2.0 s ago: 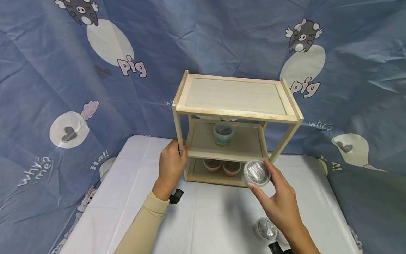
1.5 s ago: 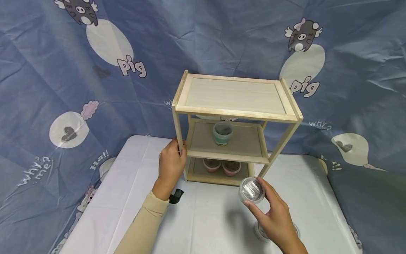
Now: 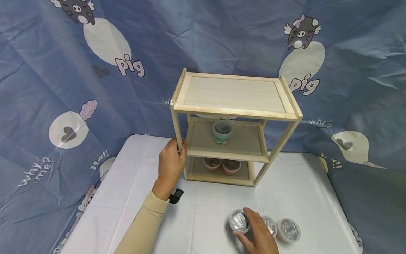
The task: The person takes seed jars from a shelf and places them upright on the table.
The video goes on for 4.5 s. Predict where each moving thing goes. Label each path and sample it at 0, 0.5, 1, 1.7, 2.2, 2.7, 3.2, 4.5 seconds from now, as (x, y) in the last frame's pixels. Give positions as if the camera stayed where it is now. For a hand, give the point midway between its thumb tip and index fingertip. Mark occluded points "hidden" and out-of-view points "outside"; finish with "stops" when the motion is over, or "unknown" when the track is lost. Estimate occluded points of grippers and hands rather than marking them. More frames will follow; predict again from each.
right hand: (234, 221) (232, 224) (234, 224) (236, 224) (237, 225) (237, 224) (240, 210) (240, 164)

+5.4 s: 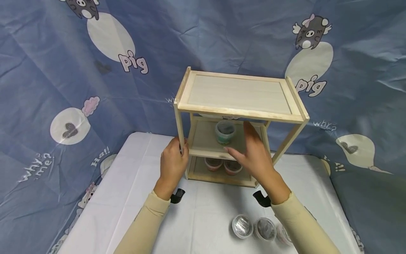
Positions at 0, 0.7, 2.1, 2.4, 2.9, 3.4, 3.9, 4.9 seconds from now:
seed jar with green label: (225, 132) (226, 131) (227, 130) (230, 130) (231, 133) (228, 157) (226, 182) (226, 205)
right hand: (231, 135) (224, 121) (222, 126) (224, 126) (224, 132) (222, 156) (219, 180) (218, 204)

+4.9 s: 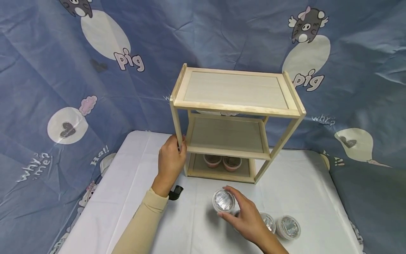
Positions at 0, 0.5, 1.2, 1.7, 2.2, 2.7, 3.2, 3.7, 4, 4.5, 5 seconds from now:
seed jar with green label: (224, 201) (222, 211) (220, 215) stops
right hand: (217, 200) (215, 208) (214, 214) (215, 215) (216, 217) (217, 214) (222, 202) (232, 187) (237, 181) (236, 176) (235, 166)

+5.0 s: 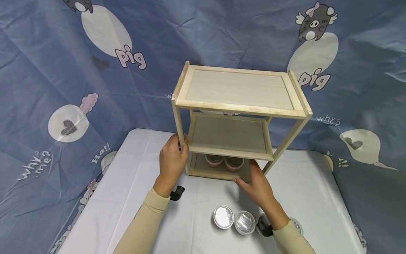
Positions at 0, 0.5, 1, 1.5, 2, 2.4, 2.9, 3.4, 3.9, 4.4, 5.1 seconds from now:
seed jar with pink label: (234, 164) (234, 164) (233, 163) (233, 163) (233, 163) (235, 163) (236, 167) (228, 173) (215, 186) (205, 200) (201, 211)
right hand: (237, 167) (233, 161) (228, 159) (229, 160) (229, 159) (230, 159) (230, 164) (223, 172) (210, 184) (200, 199) (196, 211)

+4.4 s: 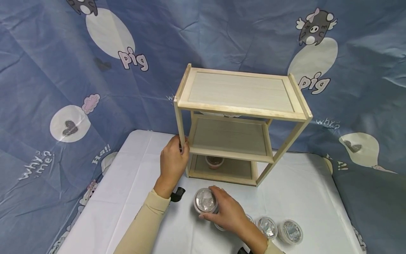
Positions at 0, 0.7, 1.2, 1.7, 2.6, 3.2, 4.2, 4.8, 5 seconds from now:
seed jar with pink label: (206, 202) (201, 212) (202, 215) stops
right hand: (200, 200) (196, 212) (197, 215) (197, 216) (198, 215) (206, 196) (206, 166) (206, 158) (205, 158)

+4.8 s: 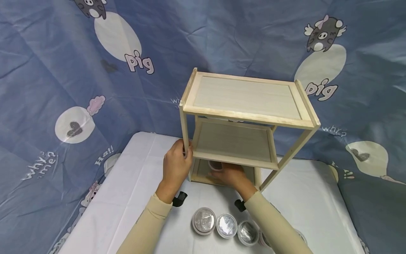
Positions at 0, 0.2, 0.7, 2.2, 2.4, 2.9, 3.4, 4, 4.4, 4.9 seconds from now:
seed jar with pink label: (216, 167) (215, 167) (216, 166) (208, 180) (202, 184) (189, 195) (180, 209) (179, 214) stops
right hand: (209, 162) (208, 162) (210, 162) (203, 179) (197, 183) (184, 193) (176, 209) (175, 215) stops

